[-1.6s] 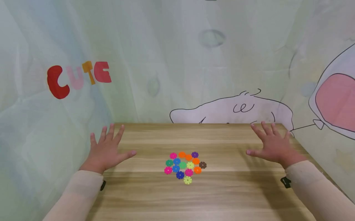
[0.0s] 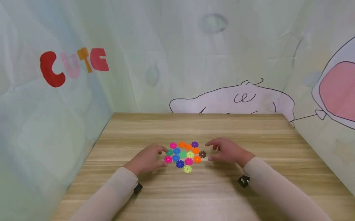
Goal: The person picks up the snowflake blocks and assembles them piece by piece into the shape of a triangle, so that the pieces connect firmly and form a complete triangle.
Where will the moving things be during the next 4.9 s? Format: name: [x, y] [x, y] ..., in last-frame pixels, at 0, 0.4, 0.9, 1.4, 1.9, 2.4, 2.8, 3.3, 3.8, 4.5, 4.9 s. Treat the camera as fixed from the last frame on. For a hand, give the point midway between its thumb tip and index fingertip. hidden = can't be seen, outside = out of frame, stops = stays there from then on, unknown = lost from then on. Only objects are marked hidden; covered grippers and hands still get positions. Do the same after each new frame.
pink snowflake block: [168, 160] [168, 160] [169, 159] [170, 158] [172, 148] [178, 138] [183, 140] [185, 141] [186, 142] [184, 140] [181, 138]
brown snowflake block: [202, 154] [202, 154] [202, 154] [203, 154] [200, 148] [197, 136] [194, 138] [194, 140] [194, 141] [192, 139] [190, 137]
left hand: [161, 158] [164, 159] [163, 159] [164, 159] [166, 149] [171, 138] [176, 140] [179, 141] [180, 144] [179, 141] [176, 139]
right hand: [200, 151] [196, 154] [196, 156] [197, 155] [193, 149] [190, 138] [188, 139] [187, 141] [186, 143] [186, 140] [183, 149]

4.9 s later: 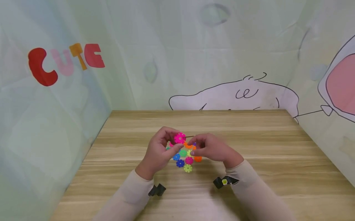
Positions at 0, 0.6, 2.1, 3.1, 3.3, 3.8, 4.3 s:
yellow snowflake block: [188, 168] [187, 168] [197, 134] [196, 134] [196, 135] stops
right hand: [183, 149] [181, 167] [190, 133] [189, 133] [189, 135] stops

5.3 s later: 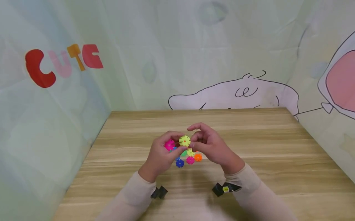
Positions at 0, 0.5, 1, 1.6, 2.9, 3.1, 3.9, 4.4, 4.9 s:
orange snowflake block: [199, 158] [199, 158] [198, 158] [194, 141] [194, 144] [194, 144] [190, 137] stops
right hand: [183, 137] [189, 153] [192, 157] [185, 141] [186, 143] [186, 144] [184, 148] [183, 160] [185, 160]

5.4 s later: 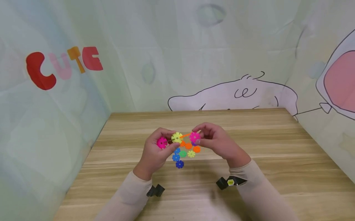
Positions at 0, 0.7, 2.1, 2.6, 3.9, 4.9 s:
pink snowflake block: [162, 143] [164, 144] [158, 128] [162, 125] [167, 127] [175, 133]
brown snowflake block: [169, 141] [171, 142] [165, 131] [166, 131] hidden hidden
yellow snowflake block: [177, 138] [179, 140] [171, 135] [169, 138] [169, 143] [176, 149]
orange snowflake block: [186, 135] [187, 138] [176, 141] [168, 146] hidden hidden
pink snowflake block: [195, 137] [196, 135] [183, 146] [171, 152] [169, 157] [173, 162]
dark blue snowflake block: [180, 164] [180, 164] [180, 164] [180, 164] [188, 167] [188, 136]
left hand: [171, 139] [173, 141] [155, 126] [158, 124] [162, 126] [170, 133]
right hand: [187, 137] [189, 134] [178, 144] [174, 155] [182, 166] [181, 137]

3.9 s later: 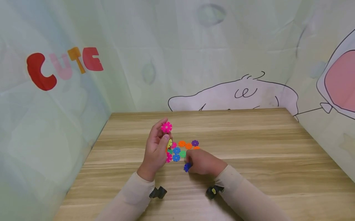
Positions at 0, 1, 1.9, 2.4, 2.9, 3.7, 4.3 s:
pink snowflake block: [166, 127] [175, 134] [179, 138] [172, 132] stops
yellow snowflake block: [169, 144] [176, 150] [173, 150] [168, 146] [168, 146] [168, 146] [174, 149]
pink snowflake block: [169, 157] [172, 162] [174, 164] [171, 161] stops
dark blue snowflake block: [187, 167] [187, 137] [188, 139] [181, 134] stops
orange snowflake block: [197, 148] [197, 148] [197, 148] [197, 148] [197, 148] [199, 153] [192, 135]
left hand: [162, 126] [170, 134] [176, 139] [169, 133] stops
right hand: [182, 166] [181, 137] [180, 140] [186, 143] [191, 150] [194, 154] [185, 135]

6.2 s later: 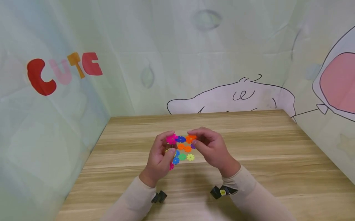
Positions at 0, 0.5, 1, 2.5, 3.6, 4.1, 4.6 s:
pink snowflake block: [171, 139] [174, 142] [174, 142] [168, 143] [160, 139] stops
dark blue snowflake block: [180, 139] [183, 142] [183, 141] [175, 142] [167, 137] stops
orange snowflake block: [191, 139] [194, 141] [192, 139] [183, 142] [175, 135] stops
right hand: [184, 138] [183, 141] [182, 140] [180, 141] [184, 146] [187, 145] [192, 152]

